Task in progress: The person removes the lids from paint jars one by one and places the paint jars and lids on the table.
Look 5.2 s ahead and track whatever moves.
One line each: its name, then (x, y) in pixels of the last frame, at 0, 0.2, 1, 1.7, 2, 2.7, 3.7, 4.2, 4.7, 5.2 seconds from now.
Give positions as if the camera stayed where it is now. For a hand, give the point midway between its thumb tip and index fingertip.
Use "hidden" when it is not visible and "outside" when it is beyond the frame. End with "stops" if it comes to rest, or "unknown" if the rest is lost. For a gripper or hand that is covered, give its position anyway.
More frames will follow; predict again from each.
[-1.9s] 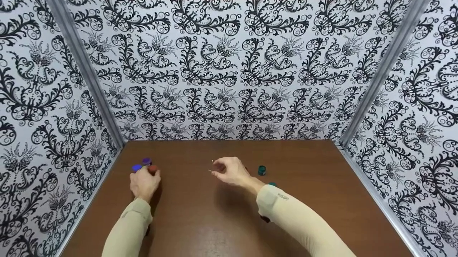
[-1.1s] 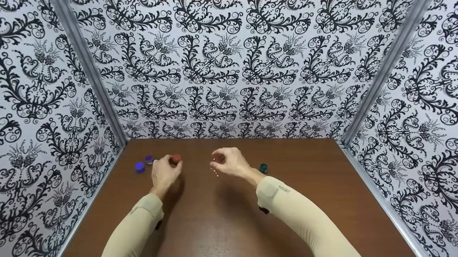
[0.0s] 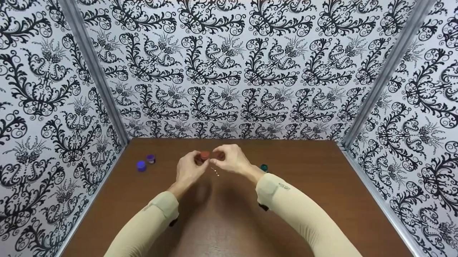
orange jar lid: (205, 155) (211, 156) (223, 161) (224, 161) stops
orange paint jar: (203, 160) (208, 161) hidden hidden (220, 167) hidden (221, 166) (223, 167) hidden hidden
left hand: (209, 161) (214, 162) (226, 167) (228, 167) (229, 170) (229, 166) (230, 168) stops
right hand: (213, 159) (214, 160) (222, 165) (224, 165) (224, 167) (226, 163) stops

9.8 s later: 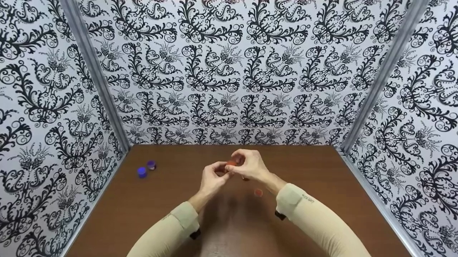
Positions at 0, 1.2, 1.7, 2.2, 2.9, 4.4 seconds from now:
orange jar lid: (231, 163) (231, 168) (232, 165) (231, 167) (232, 166) (241, 188)
right hand: (230, 165) (230, 170) (231, 169) (230, 172) (231, 169) (240, 192)

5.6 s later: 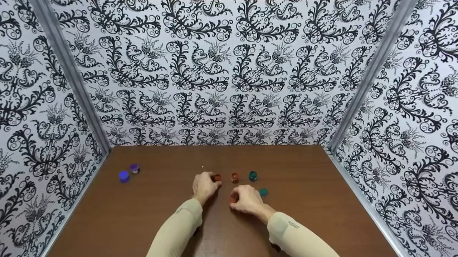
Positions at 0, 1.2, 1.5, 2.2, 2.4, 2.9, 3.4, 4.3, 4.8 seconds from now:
left hand: (221, 181) (207, 176) (197, 175) (172, 175) (165, 173) (146, 171) (134, 173) (127, 181) (126, 182)
right hand: (232, 204) (227, 184) (222, 181) (211, 182) (209, 183) (204, 185) (199, 189) stops

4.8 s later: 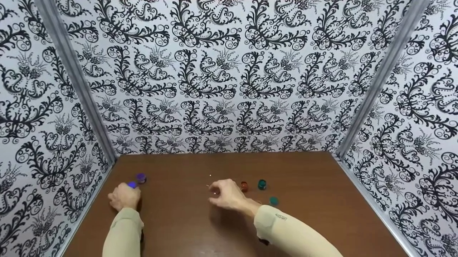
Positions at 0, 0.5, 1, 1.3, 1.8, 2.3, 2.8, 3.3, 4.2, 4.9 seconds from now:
blue jar lid: (132, 185) (133, 185) (141, 184) (151, 181) (172, 183) (193, 183) (208, 185) (218, 187) stops
blue paint jar: hidden hidden (142, 188) (150, 186) (170, 188) (190, 188) (205, 189) (213, 192) stops
left hand: (133, 192) (134, 192) (144, 187) (153, 183) (174, 185) (196, 185) (210, 189) (218, 191) (222, 194) (223, 192)
right hand: (211, 197) (210, 195) (211, 193) (213, 191) (216, 187) (215, 187) (214, 187) (216, 190) (218, 192) (221, 187)

